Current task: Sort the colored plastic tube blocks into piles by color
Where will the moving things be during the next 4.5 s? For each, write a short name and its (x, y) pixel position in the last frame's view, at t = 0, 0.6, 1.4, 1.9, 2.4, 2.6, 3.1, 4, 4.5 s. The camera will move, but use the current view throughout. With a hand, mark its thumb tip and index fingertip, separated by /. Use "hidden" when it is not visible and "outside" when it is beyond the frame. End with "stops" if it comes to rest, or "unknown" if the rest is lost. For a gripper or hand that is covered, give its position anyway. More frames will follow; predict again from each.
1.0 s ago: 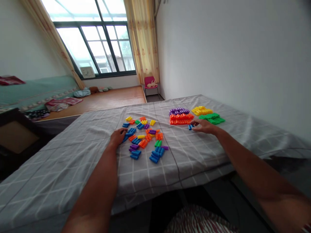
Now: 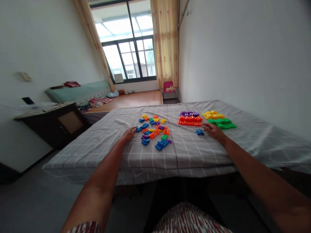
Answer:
blue tube block: (159, 146) (159, 146) (159, 146) (159, 146) (159, 146) (159, 146) (160, 147) (213, 127) (206, 130)
bunch of mixed-color tube blocks: (151, 127) hidden hidden hidden hidden (156, 131) (158, 131) (154, 131) (154, 131)
right hand: (202, 127)/(201, 125) (206, 122)/(202, 126) (207, 123)/(202, 128) (210, 122)/(203, 127) (209, 123)/(203, 128) (210, 124)/(204, 128) (170, 144)/(167, 141) (212, 132)/(207, 126) (210, 134)/(205, 129)

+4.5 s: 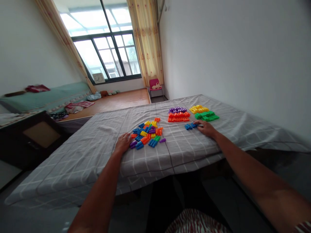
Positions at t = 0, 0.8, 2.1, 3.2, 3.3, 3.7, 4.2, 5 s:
orange tube block: (159, 131) (159, 131) (159, 131) (185, 115) (185, 117) (184, 119) (184, 119) hidden
blue tube block: (153, 142) (153, 142) (153, 142) (153, 142) (153, 142) (153, 142) (153, 142) (175, 127)
right hand: (198, 128)/(193, 124) (194, 122)/(193, 120) (169, 121)/(170, 122) (186, 119)/(186, 115) (186, 119)/(186, 115) (192, 113)/(190, 110) (155, 136)/(151, 134) (175, 125)/(175, 126)

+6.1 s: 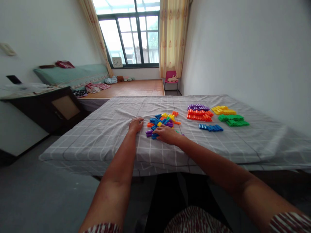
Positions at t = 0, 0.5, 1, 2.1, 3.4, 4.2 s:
blue tube block: (155, 136) (155, 136) (160, 123) (205, 125) (205, 125) hidden
blue tube block: hidden hidden hidden (164, 121) (170, 118) (195, 124)
right hand: (157, 138)/(152, 134) (161, 138)/(157, 132) (161, 125)/(161, 125) (201, 127)/(205, 119) (171, 120)/(169, 117) (193, 127)/(192, 123)

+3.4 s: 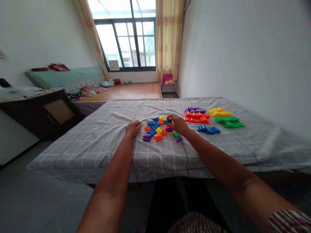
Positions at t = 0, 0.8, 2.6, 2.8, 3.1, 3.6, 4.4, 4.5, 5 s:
blue tube block: (168, 121) (193, 127) (193, 128) hidden hidden hidden hidden hidden hidden
blue tube block: (156, 119) (156, 119) hidden (195, 126) (195, 127) (195, 128) hidden hidden hidden
blue tube block: (153, 129) (153, 129) (153, 129) (153, 129) (153, 129) (154, 129) (177, 126) (187, 125) (215, 128)
right hand: (169, 124)/(167, 121) (192, 130)/(190, 126) unknown

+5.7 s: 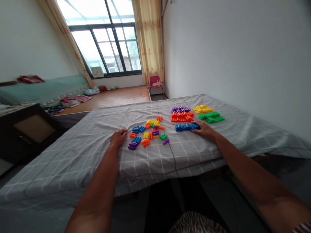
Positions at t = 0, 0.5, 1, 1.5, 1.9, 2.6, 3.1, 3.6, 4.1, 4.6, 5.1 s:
blue tube block: (142, 129) (142, 129) (140, 127) (161, 124) (194, 123) (191, 125) (191, 125) (191, 125) hidden hidden hidden
purple tube block: (133, 144) (133, 144) (133, 144) (133, 144) (133, 144) (143, 135) (141, 136) stops
blue tube block: (137, 140) (137, 140) (137, 140) (137, 140) (137, 140) (137, 140) (138, 140) (141, 141) (172, 120) (184, 125) (188, 125)
right hand: (192, 131)/(191, 123) (162, 132)/(158, 127) (143, 132)/(139, 129) (161, 126)/(162, 123) (194, 121)/(197, 121) (145, 138)/(142, 137) (138, 143)/(135, 138) (139, 144)/(138, 140) (173, 121)/(171, 117) (188, 125)/(183, 124) (177, 142)/(172, 146)

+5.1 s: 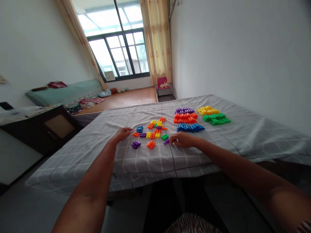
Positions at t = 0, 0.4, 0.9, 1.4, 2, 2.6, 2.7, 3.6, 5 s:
blue tube block: (140, 128) (139, 128) (160, 126) (180, 124) (183, 119) (187, 126) stops
blue tube block: (139, 131) (139, 131) (139, 131) (139, 131) (139, 131) (139, 131) (139, 131) (141, 122) (180, 125)
left hand: (131, 132)/(133, 131) (137, 127)/(141, 127) (180, 122)/(185, 121) (179, 124)/(185, 123) (182, 120)/(188, 117) (185, 123)/(198, 123) (182, 120)/(194, 118) (143, 125)/(143, 123) (183, 121)/(180, 123)
right hand: (176, 142)/(172, 146) (171, 145)/(168, 147) (179, 143)/(176, 147) (191, 110)/(187, 113) (215, 105)/(213, 108) (213, 107)/(211, 108) (213, 107)/(212, 109) (217, 105)/(214, 107) (214, 108)/(212, 107)

